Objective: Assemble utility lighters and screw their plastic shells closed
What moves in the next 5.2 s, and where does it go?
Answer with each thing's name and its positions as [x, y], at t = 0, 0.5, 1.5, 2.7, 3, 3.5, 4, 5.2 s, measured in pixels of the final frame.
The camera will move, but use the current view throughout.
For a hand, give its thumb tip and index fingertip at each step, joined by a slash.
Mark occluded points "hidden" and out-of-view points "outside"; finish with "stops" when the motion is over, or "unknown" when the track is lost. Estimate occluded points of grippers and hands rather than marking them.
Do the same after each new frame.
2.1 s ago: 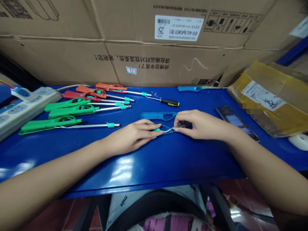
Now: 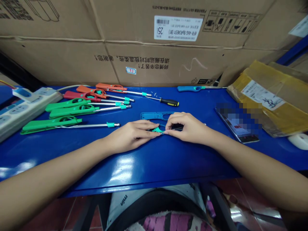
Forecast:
right hand: [165, 131]/[167, 134] [166, 130]/[168, 133] [170, 131]/[177, 131] [175, 132]/[174, 137] [177, 133]/[178, 138] [178, 131]/[176, 137] [182, 133]/[180, 135] [175, 135]/[176, 139]

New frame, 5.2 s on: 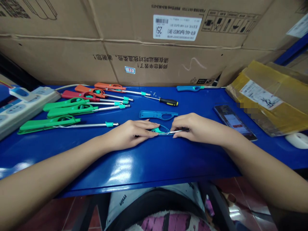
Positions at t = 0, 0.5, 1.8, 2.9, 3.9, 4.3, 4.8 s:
left hand: [150, 136]/[162, 136] [150, 137]/[162, 136] [151, 137]/[162, 136] [149, 131]/[157, 128] [144, 133]/[160, 131] [143, 132]/[161, 130] [141, 134]/[161, 130]
right hand: [174, 135]/[176, 138] [178, 131]/[176, 134] [176, 131]/[178, 132] [178, 130]/[181, 131] [164, 129]/[159, 130] [167, 128]/[163, 128] [165, 128]/[163, 125]

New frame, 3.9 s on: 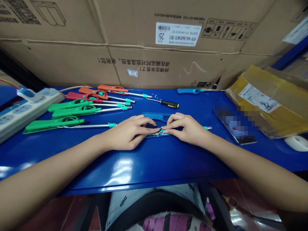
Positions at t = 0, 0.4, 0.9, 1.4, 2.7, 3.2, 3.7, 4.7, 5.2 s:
blue plastic lighter shell half: [159, 117] [159, 117] [159, 117] [159, 117] [159, 117] [159, 117] [159, 117] [159, 124] [159, 130]
left hand: [145, 133]/[161, 132] [145, 132]/[162, 131] [143, 135]/[162, 131] [143, 135]/[162, 130] [143, 135]/[162, 135] [146, 135]/[162, 135] [145, 120]/[148, 110] [152, 130]/[154, 122] [150, 136]/[154, 129]
right hand: [165, 131]/[160, 132] [168, 129]/[164, 129] [166, 129]/[164, 126] [173, 132]/[173, 133] [176, 132]/[172, 134] [174, 131]/[172, 134] [174, 117]/[171, 113] [176, 129]/[176, 126] [177, 134]/[180, 132]

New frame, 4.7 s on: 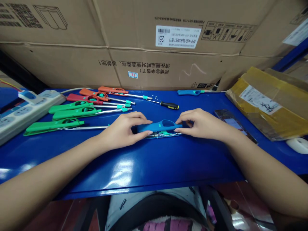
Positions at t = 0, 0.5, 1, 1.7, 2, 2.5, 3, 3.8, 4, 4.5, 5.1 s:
blue plastic lighter shell half: [159, 126] [159, 132] [160, 132] [160, 133] [160, 133] [160, 131] stops
left hand: [152, 132]/[154, 123] [150, 138]/[154, 130] [151, 138]/[155, 131] [152, 139]/[155, 131] [151, 139]/[155, 132] [151, 138]/[154, 130] [151, 139]/[153, 131] [151, 139]/[153, 130] [150, 137]/[153, 128] [152, 137]/[155, 132] [153, 137]/[155, 133]
right hand: [177, 131]/[176, 128] [177, 136]/[180, 134] [178, 136]/[183, 134] [178, 136]/[185, 134] [178, 137]/[185, 134] [178, 134]/[181, 130] [177, 134]/[181, 131] [177, 135]/[180, 132] [177, 134]/[179, 131] [169, 133]/[169, 129] [168, 135]/[168, 130]

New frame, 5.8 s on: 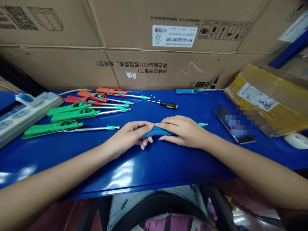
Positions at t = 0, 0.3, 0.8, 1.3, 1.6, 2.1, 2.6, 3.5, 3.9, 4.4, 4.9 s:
blue utility lighter body with metal nozzle: [160, 132] [159, 131] [161, 131] [162, 124] [161, 125] [161, 129] [159, 133] [162, 131] [164, 131] [171, 137] [171, 137]
blue plastic lighter shell half: [156, 131] [156, 131] [158, 130] [158, 124] [156, 124] [157, 129] [156, 134] [159, 131] [160, 131] [167, 137] [168, 137]
left hand: [155, 124]/[160, 129] [155, 137]/[161, 128] [153, 136]/[159, 128] [150, 131]/[154, 125] [152, 127]/[151, 128] [147, 111]/[158, 129] [158, 127]/[150, 139] [158, 138]/[159, 130] [156, 137]/[159, 126] [160, 144]/[164, 131] [159, 144]/[162, 133]
right hand: [162, 139]/[156, 126] [164, 134]/[158, 127] [169, 135]/[162, 129] [172, 128]/[170, 126] [171, 127]/[173, 128] [163, 134]/[165, 126] [164, 135]/[162, 134] [164, 134]/[167, 135] [166, 120]/[166, 116] [169, 113]/[166, 102] [173, 105]/[171, 107]

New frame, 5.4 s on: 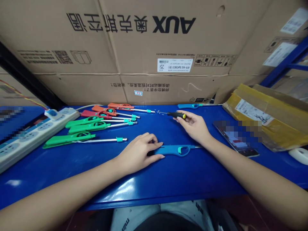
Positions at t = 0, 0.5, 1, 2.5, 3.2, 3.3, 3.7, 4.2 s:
black and yellow screwdriver: [173, 115] [168, 117] [169, 117] [186, 114] [183, 118] [183, 118] [182, 119] [182, 122]
small silver screw: hidden hidden hidden [162, 129] [158, 138] [158, 138] [158, 140] [158, 142]
left hand: [163, 157]/[165, 145] [163, 156]/[165, 145] [163, 156]/[166, 145] [165, 159]/[166, 146] [160, 142]/[160, 141] [160, 141]/[160, 142] [160, 143]/[160, 143] [160, 146]/[160, 147]
right hand: [176, 118]/[175, 112] [172, 123]/[169, 113] [173, 123]/[169, 113] [196, 103]/[192, 107] [196, 104]/[189, 109] [195, 104]/[190, 109] [197, 104]/[190, 110] [193, 109]/[190, 112]

